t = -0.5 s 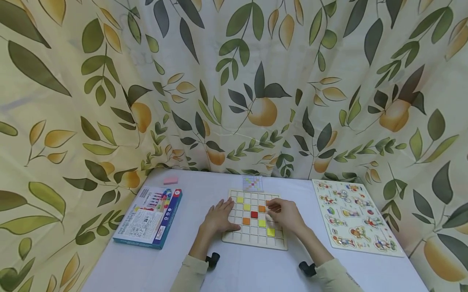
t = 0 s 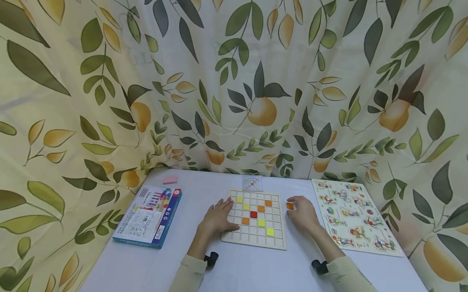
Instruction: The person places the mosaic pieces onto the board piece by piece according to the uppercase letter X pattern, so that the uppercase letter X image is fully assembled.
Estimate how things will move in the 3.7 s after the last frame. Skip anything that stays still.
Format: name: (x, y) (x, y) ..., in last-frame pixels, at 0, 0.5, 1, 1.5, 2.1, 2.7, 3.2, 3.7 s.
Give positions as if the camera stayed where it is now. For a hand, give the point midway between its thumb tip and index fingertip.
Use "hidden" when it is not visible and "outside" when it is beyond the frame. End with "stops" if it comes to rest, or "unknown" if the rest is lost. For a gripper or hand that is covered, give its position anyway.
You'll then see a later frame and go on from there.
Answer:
orange square mosaic tile: (290, 206) (288, 207) (288, 208) (277, 206) (258, 212) (240, 223) (237, 228) hidden
right hand: (296, 206) (298, 207) (298, 205) (287, 204) (267, 209) (250, 220) (247, 225) unknown

